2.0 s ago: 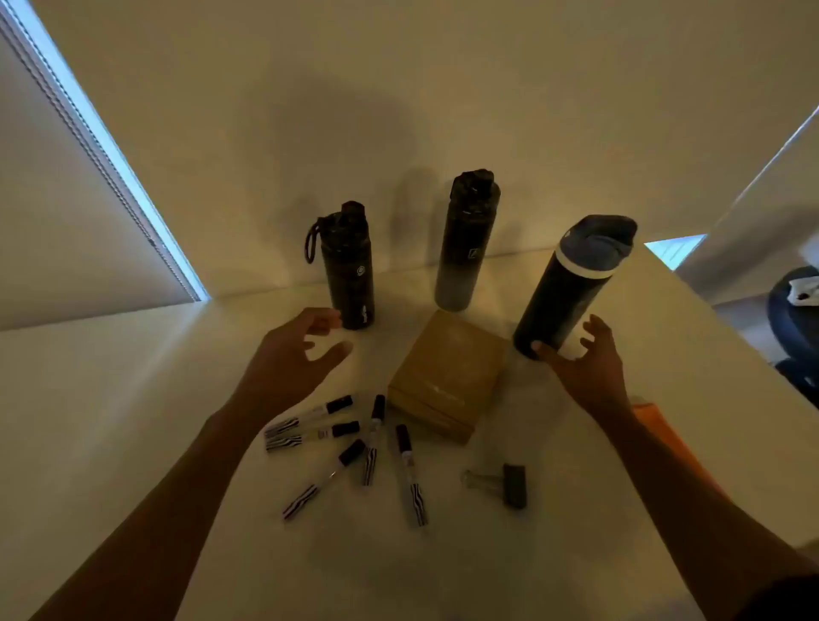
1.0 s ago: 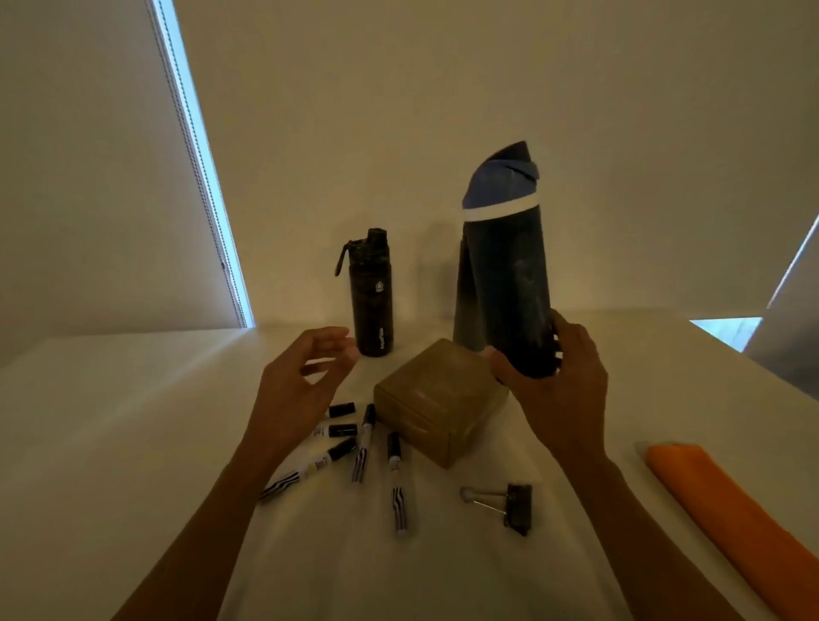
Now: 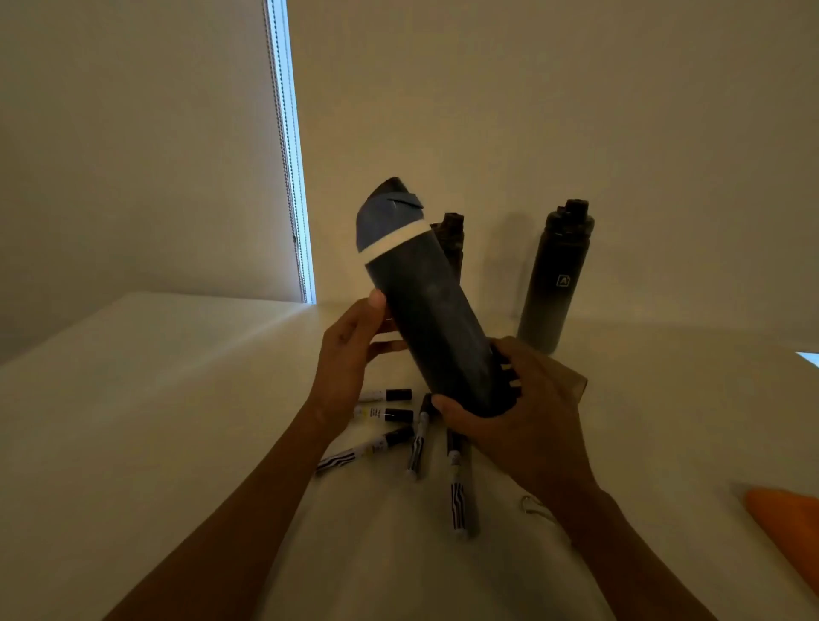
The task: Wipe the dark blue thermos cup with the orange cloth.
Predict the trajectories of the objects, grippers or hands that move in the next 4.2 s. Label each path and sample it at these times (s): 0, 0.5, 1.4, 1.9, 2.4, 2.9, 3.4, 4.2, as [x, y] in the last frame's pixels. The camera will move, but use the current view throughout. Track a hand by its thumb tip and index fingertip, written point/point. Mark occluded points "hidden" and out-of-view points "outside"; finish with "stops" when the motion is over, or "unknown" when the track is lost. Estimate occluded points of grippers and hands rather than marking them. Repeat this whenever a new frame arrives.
dark blue thermos cup: [429, 302] [420, 323] [444, 339] [419, 334] [414, 339] [414, 338] [414, 340] [390, 338]
orange cloth: [788, 529] [788, 529] outside [656, 414] [572, 416] [574, 426] [582, 422] [522, 384]
left hand: [377, 294]/[398, 296] [404, 313]/[404, 308] [433, 323]/[451, 330] [405, 317]/[411, 319] [397, 317]/[404, 322] [397, 318]/[403, 320] [396, 319]/[403, 321] [367, 302]/[381, 313]
right hand: [446, 404]/[484, 350] [448, 418]/[486, 364] [732, 484]/[711, 461] [639, 314]/[638, 301] [582, 362]/[599, 342] [585, 379]/[607, 366] [589, 354]/[600, 354] [554, 291]/[534, 299]

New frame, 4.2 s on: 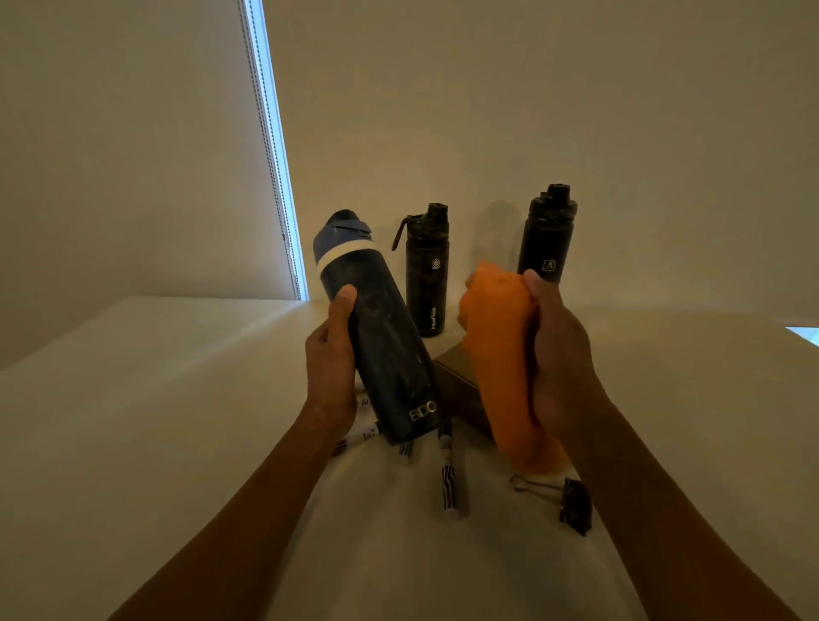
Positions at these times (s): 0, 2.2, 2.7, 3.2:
dark blue thermos cup: [376, 328] [388, 331] [379, 327] [398, 346]
orange cloth: [503, 365] [408, 316] [400, 325] [421, 284]
left hand: [350, 292]/[367, 303] [359, 277]/[402, 304] [352, 272]/[391, 297] [375, 290]/[409, 316]
right hand: [532, 273]/[515, 283] [427, 397]/[418, 321] [437, 406]/[411, 337] [445, 358]/[438, 291]

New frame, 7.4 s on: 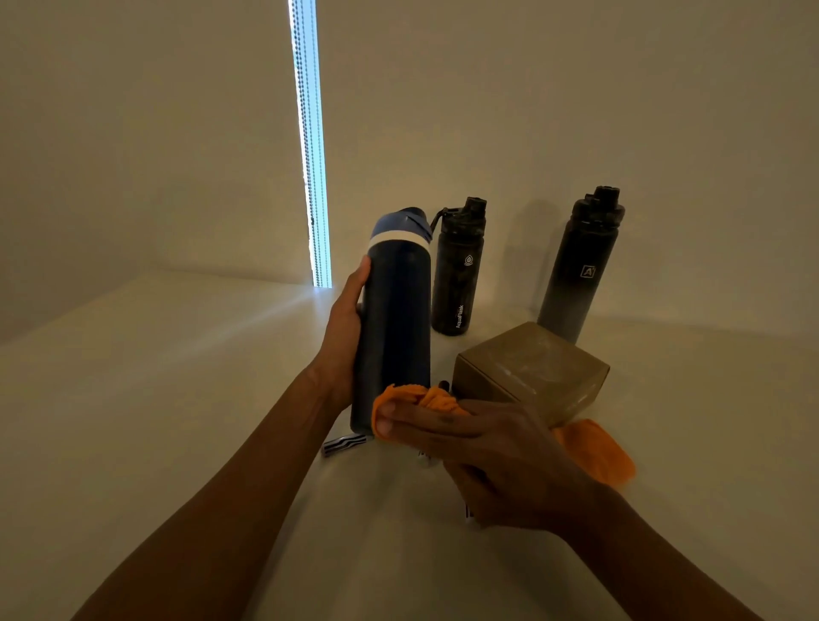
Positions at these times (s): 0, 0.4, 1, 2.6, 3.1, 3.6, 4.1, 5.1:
dark blue thermos cup: [394, 327] [390, 321] [433, 348] [413, 335] [455, 363] [417, 345] [394, 334] [449, 363]
orange cloth: [429, 398] [434, 387] [489, 325] [456, 362] [515, 270] [460, 377] [446, 391] [526, 441]
left hand: [364, 272]/[400, 287] [378, 257]/[402, 289] [425, 282]/[456, 315] [388, 274]/[436, 305] [445, 276]/[476, 308] [405, 275]/[438, 305] [391, 280]/[411, 293] [445, 288]/[472, 314]
right hand: [439, 455]/[389, 411] [438, 460]/[395, 408] [475, 370]/[457, 315] [454, 412]/[410, 364] [516, 335]/[507, 288] [461, 421]/[411, 386] [444, 439]/[401, 400] [512, 344]/[504, 287]

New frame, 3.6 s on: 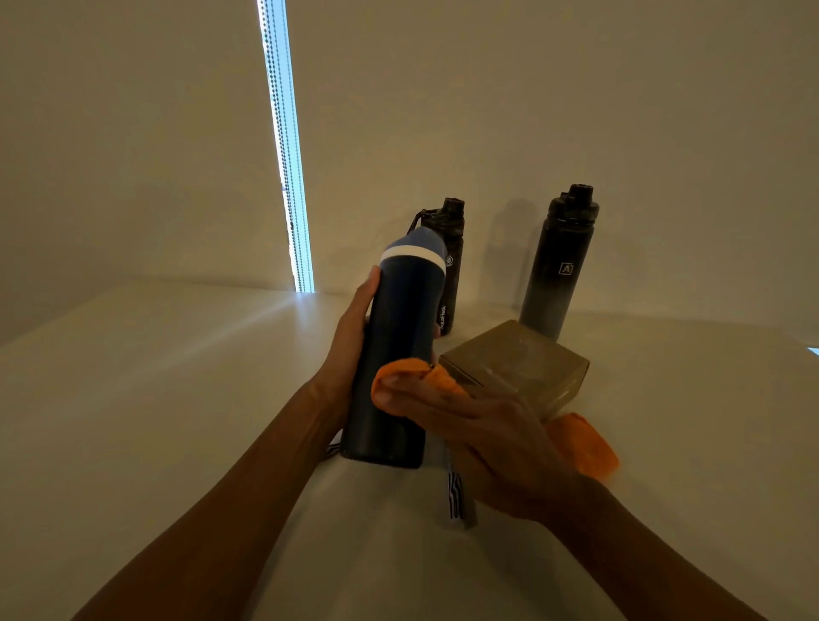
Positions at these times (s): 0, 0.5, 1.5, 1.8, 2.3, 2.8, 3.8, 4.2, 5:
dark blue thermos cup: [398, 348] [375, 338] [429, 365] [398, 341] [377, 329] [416, 343] [376, 334] [383, 325] [436, 360]
orange cloth: [439, 379] [426, 393] [506, 440] [443, 369] [436, 385] [477, 335] [421, 395] [444, 372] [514, 441]
left hand: [382, 279]/[418, 307] [368, 285]/[391, 296] [423, 291]/[450, 316] [371, 284]/[406, 304] [337, 278]/[382, 296] [385, 278]/[428, 308] [342, 278]/[372, 289] [346, 270]/[393, 294] [427, 286]/[454, 316]
right hand: [441, 423]/[390, 390] [425, 441]/[381, 404] [490, 344]/[479, 287] [444, 408]/[398, 369] [442, 454]/[391, 403] [453, 396]/[442, 325] [419, 450]/[372, 404] [444, 421]/[396, 372] [497, 346]/[492, 296]

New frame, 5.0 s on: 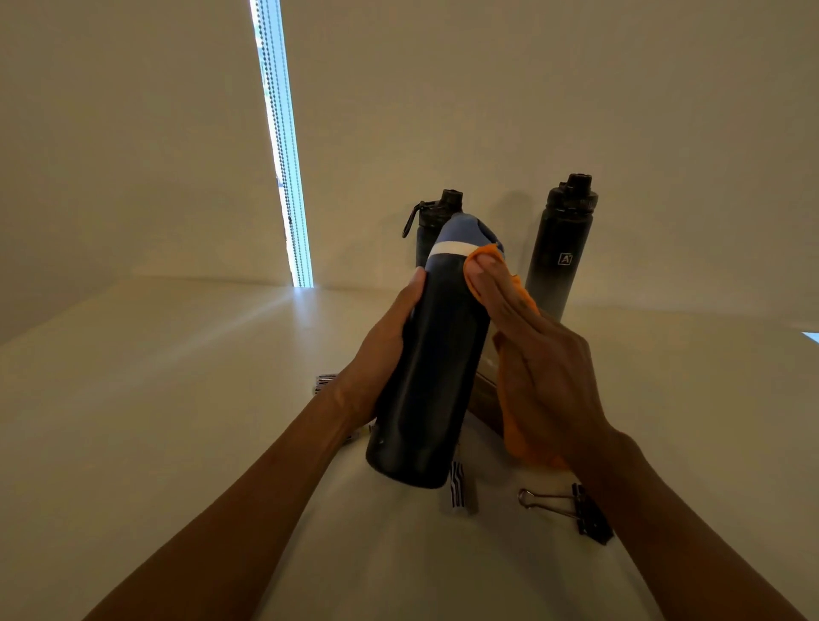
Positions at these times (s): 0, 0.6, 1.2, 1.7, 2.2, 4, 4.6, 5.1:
dark blue thermos cup: [436, 351] [381, 324] [387, 315] [425, 347] [416, 343] [415, 347] [380, 331] [411, 335]
orange cloth: [514, 429] [431, 381] [445, 361] [500, 310] [477, 317] [470, 323] [429, 383] [469, 330]
left hand: [426, 277]/[454, 306] [355, 266]/[386, 288] [348, 274]/[390, 284] [410, 277]/[444, 308] [398, 281]/[434, 305] [404, 283]/[438, 307] [353, 268]/[391, 302] [388, 276]/[427, 299]
right hand: [496, 336]/[491, 286] [436, 424]/[384, 391] [444, 416]/[400, 369] [469, 351]/[456, 295] [451, 366]/[443, 314] [466, 355]/[436, 317] [436, 432]/[390, 407] [453, 380]/[429, 322]

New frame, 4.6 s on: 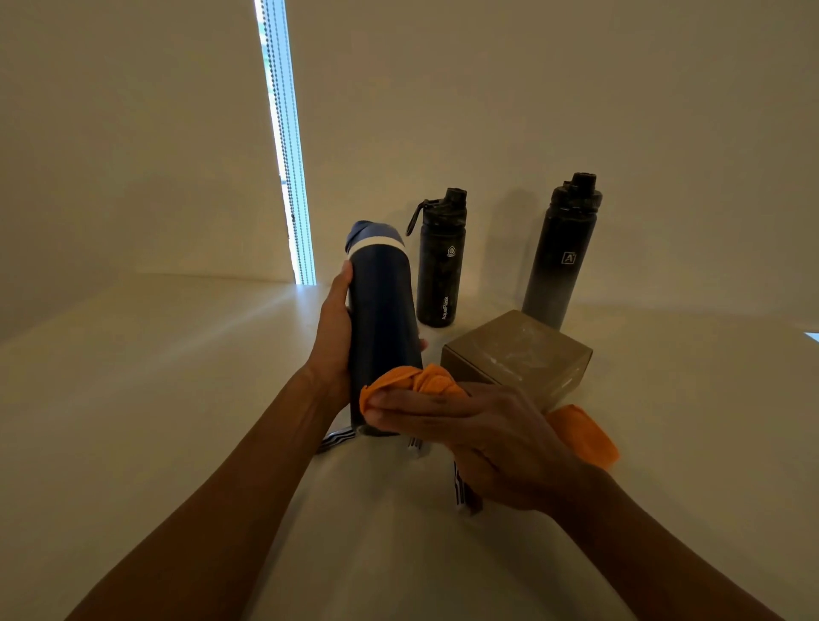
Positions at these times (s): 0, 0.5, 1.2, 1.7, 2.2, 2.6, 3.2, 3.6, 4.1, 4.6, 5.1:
dark blue thermos cup: [384, 329] [415, 333] [394, 324] [388, 319] [440, 349] [406, 326] [375, 310] [409, 310] [445, 325] [455, 331] [446, 326]
orange cloth: [434, 380] [475, 328] [439, 369] [438, 369] [512, 408] [444, 366] [464, 416] [523, 354] [509, 367] stops
left hand: [358, 265]/[395, 299] [393, 274]/[432, 297] [372, 264]/[411, 288] [372, 256]/[398, 287] [437, 280]/[473, 304] [385, 266]/[406, 284] [338, 270]/[379, 279] [394, 258]/[416, 271] [443, 282]/[436, 269] [456, 312]/[444, 273] [465, 318]/[430, 261]
right hand: [440, 429]/[395, 404] [458, 377]/[435, 319] [442, 414]/[390, 381] [438, 414]/[400, 379] [491, 332]/[485, 291] [441, 410]/[390, 384] [466, 397]/[436, 400] [489, 348]/[515, 304] [530, 333]/[533, 296] [527, 326]/[533, 276] [527, 333]/[536, 284]

